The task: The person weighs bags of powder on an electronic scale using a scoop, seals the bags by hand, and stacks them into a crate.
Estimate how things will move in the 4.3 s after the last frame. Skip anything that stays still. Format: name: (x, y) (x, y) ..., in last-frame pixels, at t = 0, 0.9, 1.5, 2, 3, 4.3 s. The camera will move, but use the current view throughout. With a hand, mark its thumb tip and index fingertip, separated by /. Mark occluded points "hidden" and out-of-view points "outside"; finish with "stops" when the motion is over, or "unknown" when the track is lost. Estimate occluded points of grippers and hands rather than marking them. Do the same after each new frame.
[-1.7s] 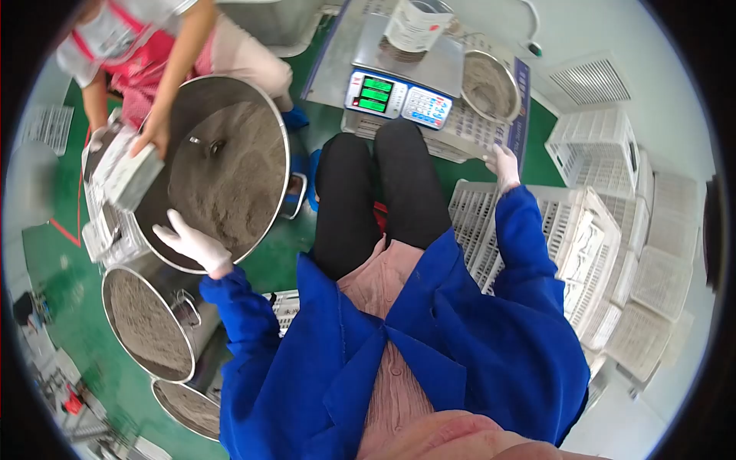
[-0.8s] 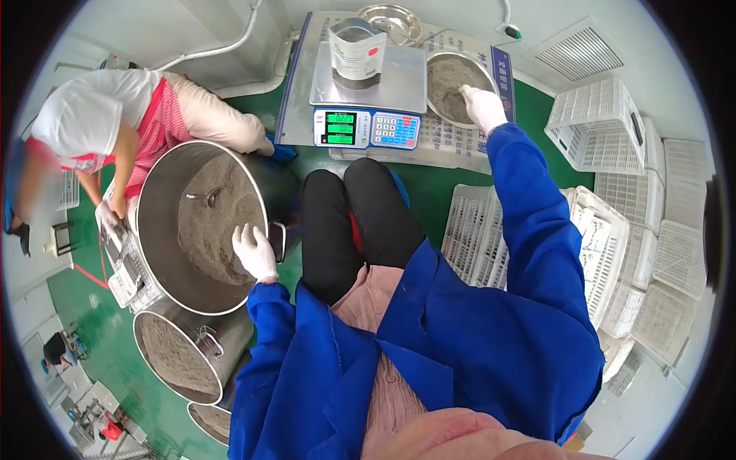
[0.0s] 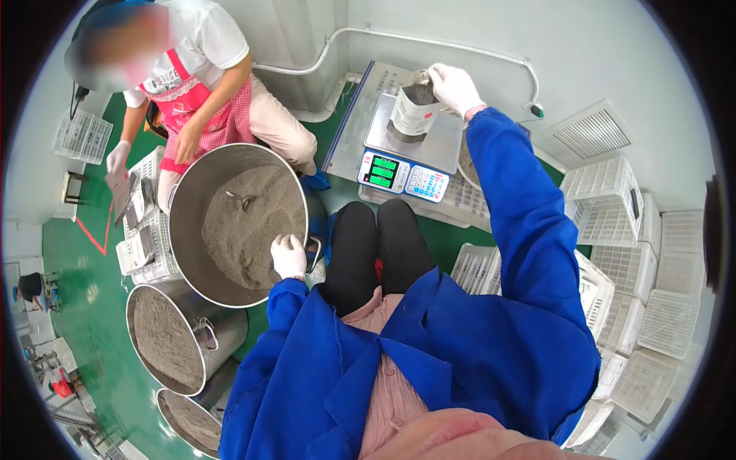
small metal scoop: (421, 80) (448, 91) (489, 164) (487, 167) (484, 172) (484, 172)
white printed pouch of powder: (414, 112) (414, 112) (414, 112) (414, 112) (449, 243) (466, 276)
left hand: (293, 236)/(288, 236) (294, 236)/(292, 238) (293, 235)/(290, 238) (293, 235)/(292, 241) (440, 245)/(444, 239) (478, 285)/(480, 284)
right hand: (431, 72)/(430, 77) (481, 82)/(470, 84) (507, 157)/(504, 156) (460, 134)/(465, 122) (482, 254)/(483, 254) (491, 284)/(492, 276)

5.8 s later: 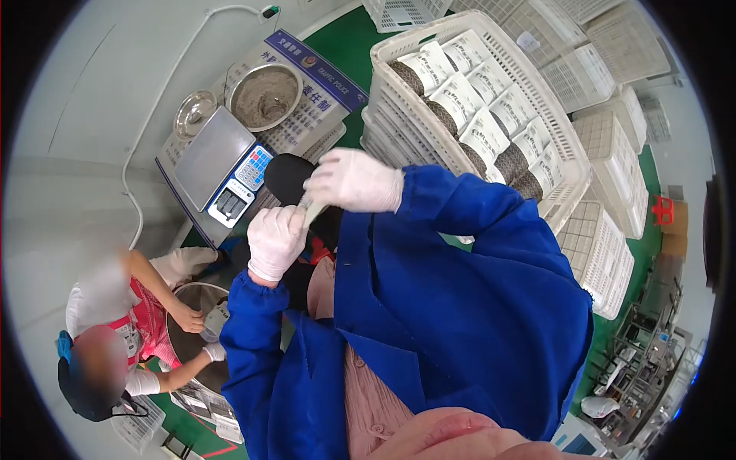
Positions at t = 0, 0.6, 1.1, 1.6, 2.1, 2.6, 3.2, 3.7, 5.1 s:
white printed pouch of powder: (314, 205) (304, 198) (307, 198) (314, 197) (311, 196) (301, 193) (296, 202) (298, 201) (406, 65)
left hand: (303, 216)/(302, 206) (296, 204)/(296, 192) (293, 206)/(295, 194) (297, 206)/(296, 204) (294, 203)/(293, 198) (286, 204)/(286, 202) (289, 202)/(284, 200) (286, 204)/(284, 199) (243, 204)/(244, 202)
right hand: (332, 199)/(320, 196) (312, 194)/(310, 188) (317, 196)/(314, 188) (327, 191)/(326, 185) (317, 194)/(314, 186) (321, 173)/(322, 176) (299, 195)/(298, 190) (301, 189)/(299, 189) (472, 32)/(480, 39)

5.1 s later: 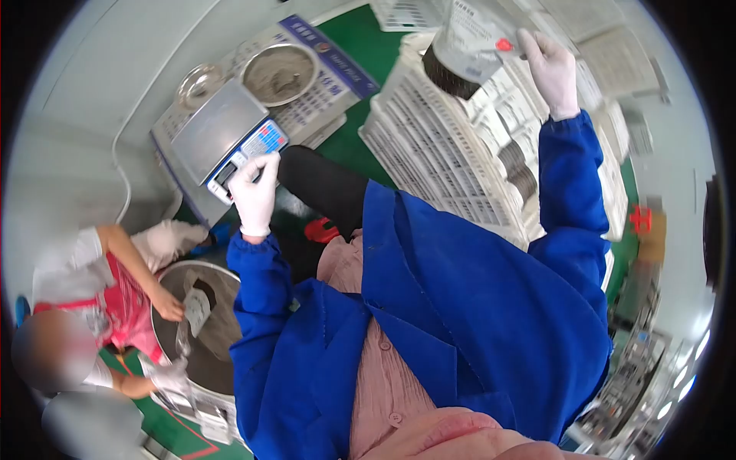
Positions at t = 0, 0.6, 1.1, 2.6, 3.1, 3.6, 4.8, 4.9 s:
white printed pouch of powder: (469, 48) (520, 163) (512, 157) stops
white printed pouch of powder: (197, 307) (197, 307) (197, 307) (197, 307) (163, 147) (288, 157) (319, 184) (321, 186)
left hand: (274, 160)/(274, 160) (335, 159)/(336, 159) (303, 160)/(301, 160) (206, 203)/(178, 203) (192, 129)/(189, 140) (289, 184)/(287, 187) (307, 196)/(304, 195) (308, 197)/(305, 194)
right hand: (519, 35)/(520, 42) (514, 133)/(525, 128) (501, 151)/(513, 146) (302, 92)/(304, 68) (339, 138)/(329, 123) (328, 172)/(289, 169) (351, 143)/(342, 142) (349, 144)/(335, 141)

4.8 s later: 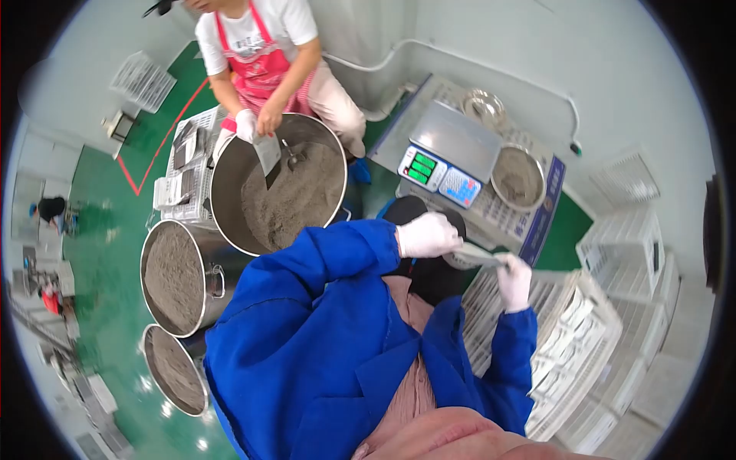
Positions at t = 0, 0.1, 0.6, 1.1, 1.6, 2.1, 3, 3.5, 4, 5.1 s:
white printed pouch of powder: (471, 255) (474, 257) (463, 259) (470, 263) (466, 265) (554, 273) (494, 422) (495, 422) hidden hidden
left hand: (451, 247)/(451, 244) (453, 248)/(454, 245) (457, 259)/(453, 252) (452, 256)/(452, 250) (459, 265)/(455, 259) (365, 186)/(370, 182) (361, 227)/(371, 213) (360, 228)/(369, 217) (360, 225)/(366, 207) (353, 219)/(355, 192)
right hand: (500, 267)/(499, 260) (501, 266)/(500, 254) (470, 260)/(469, 254) (495, 268)/(499, 269) (473, 268)/(472, 264) (575, 297)/(578, 289) (507, 413)/(516, 421) (486, 408)/(497, 419) (520, 261)/(545, 252) (476, 244)/(494, 238)

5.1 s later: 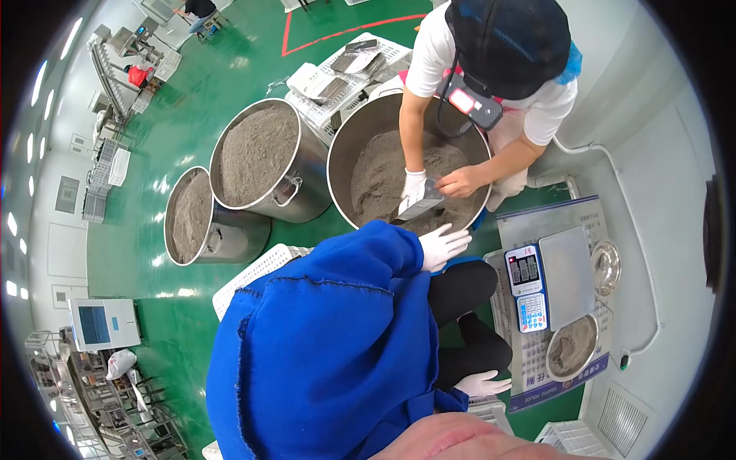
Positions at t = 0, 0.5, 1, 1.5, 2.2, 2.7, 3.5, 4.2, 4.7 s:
left hand: (442, 263)/(465, 246) (434, 267)/(455, 257) (436, 269)/(441, 262) (435, 268)/(437, 261) (435, 269)/(435, 260) (436, 268)/(435, 260) (436, 271)/(437, 262) (444, 273)/(447, 262) (444, 274)/(447, 262)

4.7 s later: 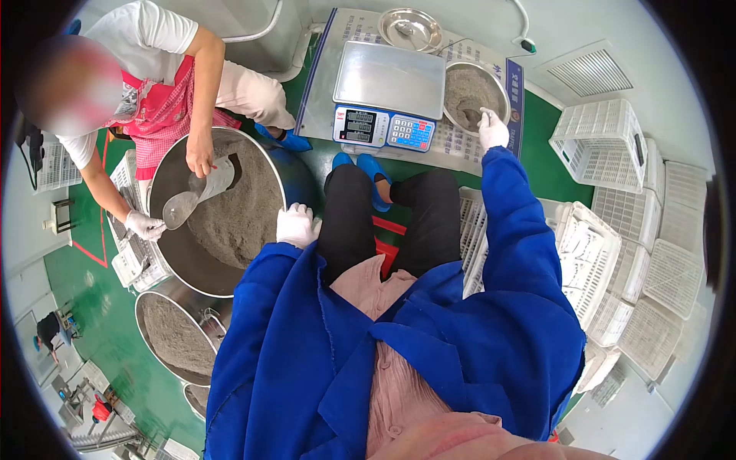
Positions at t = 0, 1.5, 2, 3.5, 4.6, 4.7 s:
small metal scoop: (471, 112) (472, 110) (485, 114) (469, 40) (421, 36) (437, 41)
right hand: (484, 113)/(483, 108) (488, 110)/(486, 106) (506, 113)/(503, 110) (523, 47)/(511, 43) (474, 24)/(462, 23) (495, 38)/(486, 37)

